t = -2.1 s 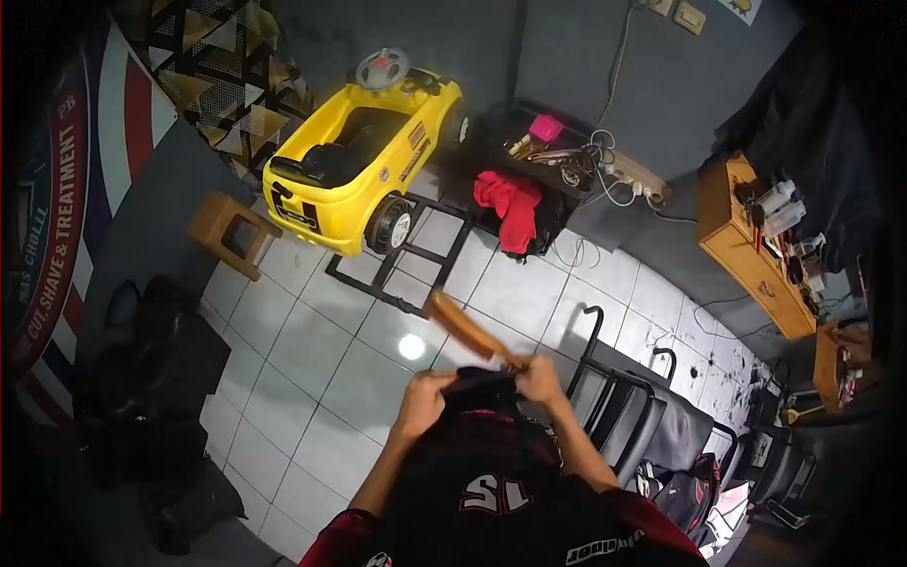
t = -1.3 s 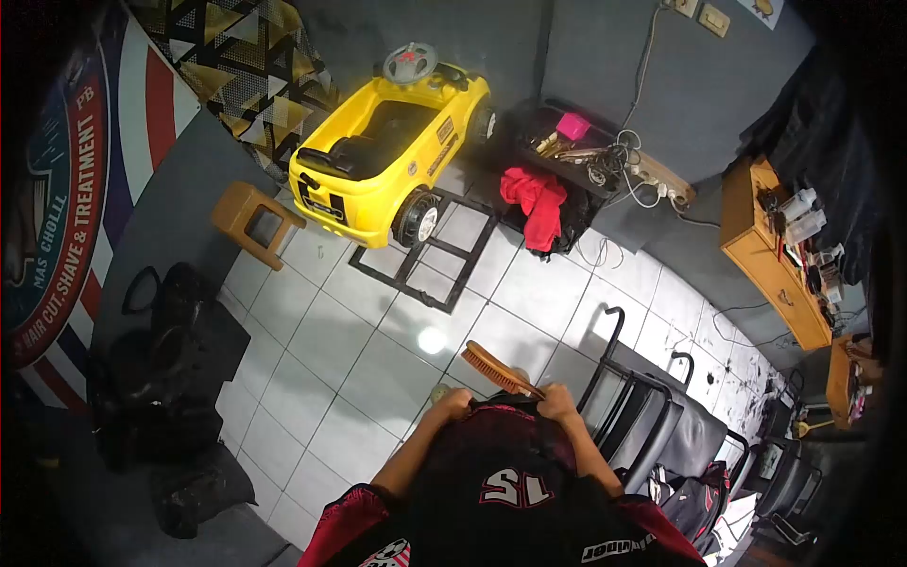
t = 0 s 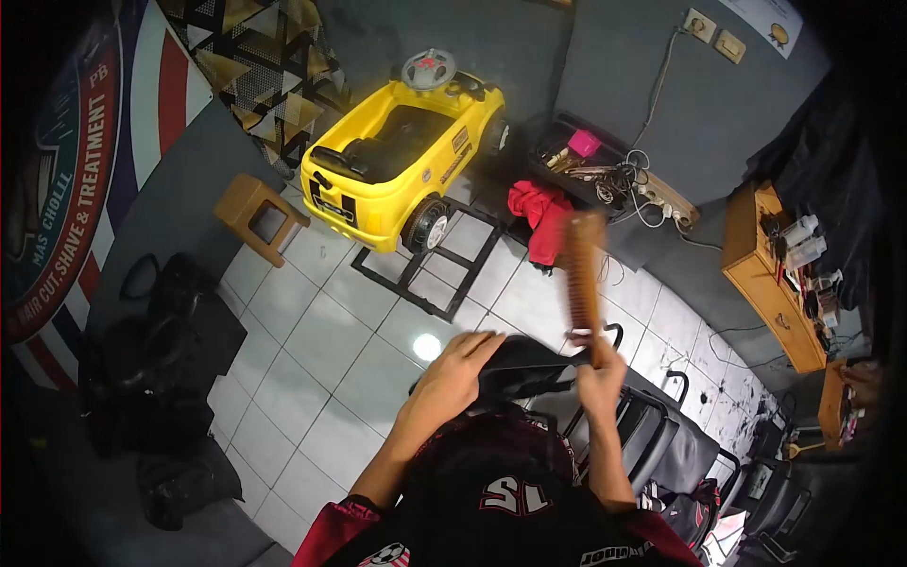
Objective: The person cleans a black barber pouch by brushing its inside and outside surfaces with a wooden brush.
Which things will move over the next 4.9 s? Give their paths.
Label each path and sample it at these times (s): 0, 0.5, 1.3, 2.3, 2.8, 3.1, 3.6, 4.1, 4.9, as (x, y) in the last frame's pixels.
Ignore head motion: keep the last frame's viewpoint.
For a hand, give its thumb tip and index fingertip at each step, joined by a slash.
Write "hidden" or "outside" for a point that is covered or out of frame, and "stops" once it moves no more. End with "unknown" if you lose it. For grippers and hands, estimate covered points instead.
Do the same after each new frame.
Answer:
black barber pouch: (522, 369) (515, 340) (543, 348) (566, 377) (561, 361) (515, 390) (508, 393) (509, 373) (539, 379)
wooden brush: (584, 283) (508, 409) (653, 300) (664, 310) (590, 279) (539, 275) (540, 320) (562, 303) (675, 247)
left hand: (470, 368)/(500, 335) (472, 421)/(487, 415) (527, 395)/(518, 391) (505, 372)/(525, 392) (602, 350)/(584, 245) (563, 345)/(567, 296) (438, 392)/(465, 366) (485, 359)/(488, 341) (528, 350)/(534, 342)
right hand: (588, 364)/(578, 342) (562, 420)/(554, 415) (619, 375)/(630, 365) (616, 372)/(627, 365) (555, 397)/(558, 358) (552, 381)/(541, 375) (545, 390)/(551, 383) (565, 393)/(566, 378) (651, 296)/(669, 302)

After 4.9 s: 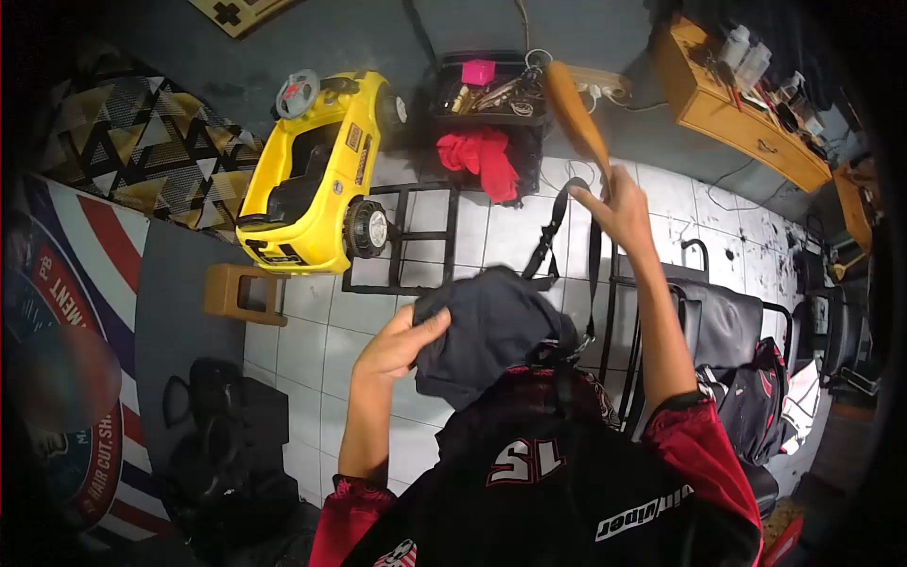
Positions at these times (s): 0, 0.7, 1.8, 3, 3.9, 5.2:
black barber pouch: (489, 333) (408, 289) (320, 368) (388, 355) (374, 325) hidden
wooden brush: (581, 125) (452, 261) (518, 319) (481, 211) (468, 215) hidden
left hand: (450, 314)/(465, 300) (364, 295)/(358, 271) (262, 438)/(247, 400) (332, 380)/(314, 352) (332, 331)/(324, 302) unknown
right hand: (581, 189)/(608, 185) (488, 294)/(487, 291) (525, 340)/(532, 339) (498, 268)/(491, 293) (498, 271)/(496, 293) unknown

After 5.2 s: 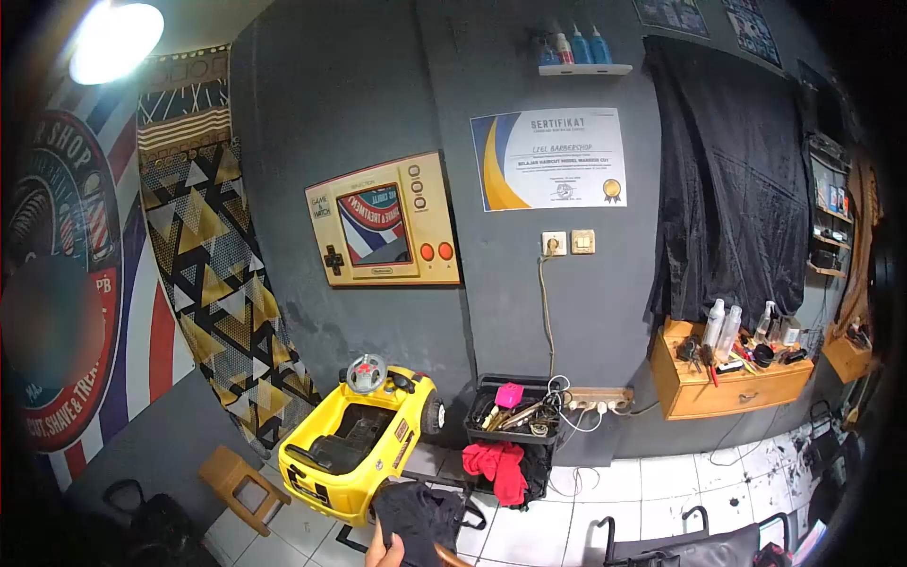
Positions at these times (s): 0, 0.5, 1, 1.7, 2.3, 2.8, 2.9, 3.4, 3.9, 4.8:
black barber pouch: hidden (421, 534) (401, 539) (369, 526) (382, 550) outside outside (290, 561) (283, 549) (320, 553)
wooden brush: hidden (488, 547) (470, 566) outside (488, 500) outside outside outside outside (412, 549)

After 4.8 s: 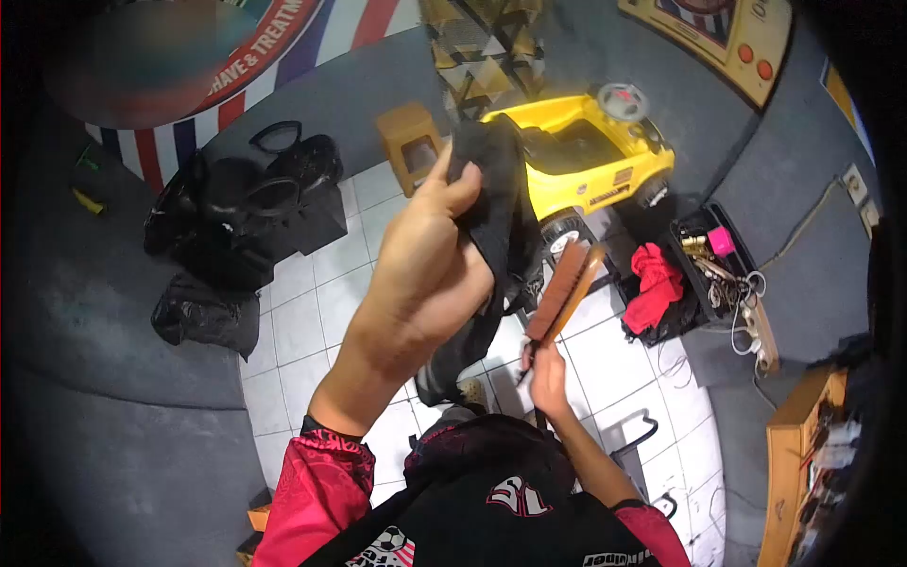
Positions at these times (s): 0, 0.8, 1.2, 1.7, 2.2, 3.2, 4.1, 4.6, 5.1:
black barber pouch: (495, 238) (513, 271) (538, 297) (526, 313) (559, 341) (564, 340) (528, 315) (557, 307) (529, 303)
wooden brush: (561, 299) (570, 319) (500, 316) (598, 260) (513, 361) (522, 379) (512, 397) (494, 305) (541, 397)
left hand: (473, 162)/(495, 133) (491, 217)/(512, 201) (520, 253)/(534, 228) (485, 261)/(501, 239) (518, 311)/(533, 275) (500, 337)/(522, 273) (455, 274)/(475, 232) (501, 279)/(519, 245) (466, 263)/(478, 224)
right hand: (538, 347)/(526, 349) (563, 342)/(540, 359) (506, 352)/(505, 346) (587, 313)/(570, 324) (517, 382)/(518, 375) (525, 404)/(525, 390) (515, 418)/(517, 417) (529, 362)/(521, 360) (533, 397)/(526, 405)

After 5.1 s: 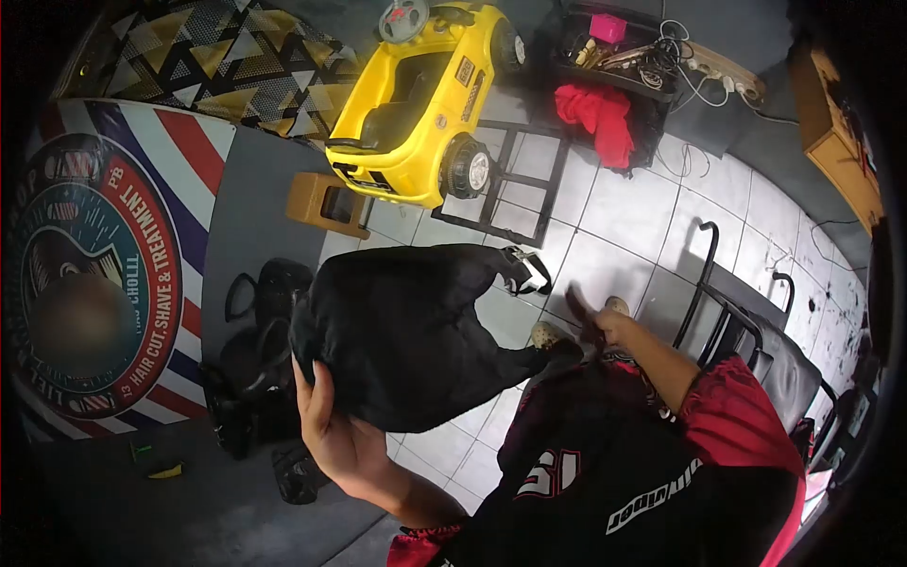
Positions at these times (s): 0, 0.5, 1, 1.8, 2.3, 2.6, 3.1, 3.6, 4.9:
black barber pouch: (404, 335) (413, 333) (364, 366) (378, 319) (359, 358) (341, 360) (382, 324) (339, 349) (417, 379)
wooden brush: (582, 310) (454, 336) (512, 334) (543, 343) (466, 358) (552, 348) (431, 365) (511, 322) (427, 335)
left hand: (311, 374)/(303, 328) (309, 374)/(306, 318) (245, 400)/(246, 360) (253, 383)/(252, 341) (250, 412)/(271, 356) (223, 413)/(227, 379) (286, 380)/(287, 335) (239, 404)/(242, 359) (343, 401)/(343, 352)
right hand: (575, 317)/(576, 328) (483, 308)/(481, 313) (540, 334)/(552, 343) (562, 336)/(577, 321) (482, 348)/(496, 324) (571, 334)/(585, 327) (467, 365)/(469, 360) (539, 343)/(554, 336) (460, 345)/(458, 321)

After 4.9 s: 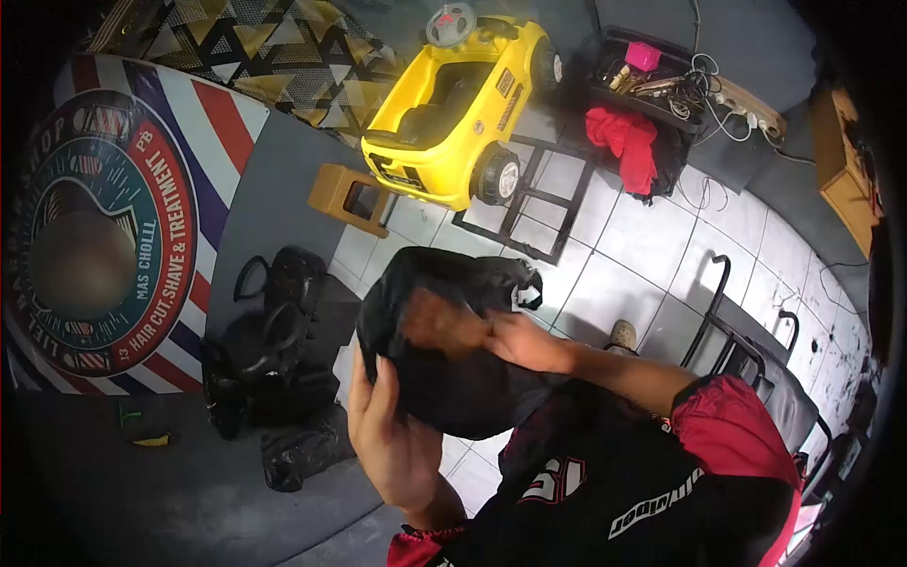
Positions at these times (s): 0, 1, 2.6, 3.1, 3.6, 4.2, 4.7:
black barber pouch: (451, 352) (519, 327) (557, 277) (565, 327) (560, 316) (572, 292) (570, 335)
wooden brush: (449, 325) (556, 303) (605, 277) (642, 200) (602, 319) (683, 286) (657, 269)
left hand: (374, 365)/(379, 318) (500, 329)/(501, 315) (539, 346)/(525, 313) (499, 304)/(505, 293) (543, 356)/(542, 356) (527, 316)/(515, 291) (514, 321)/(516, 304)
right hand: (481, 338)/(481, 314) (556, 346)/(551, 344) (617, 324)/(627, 330) (631, 272)/(629, 274) (620, 352)/(629, 355) (645, 291)/(641, 290) (640, 304)/(633, 307)

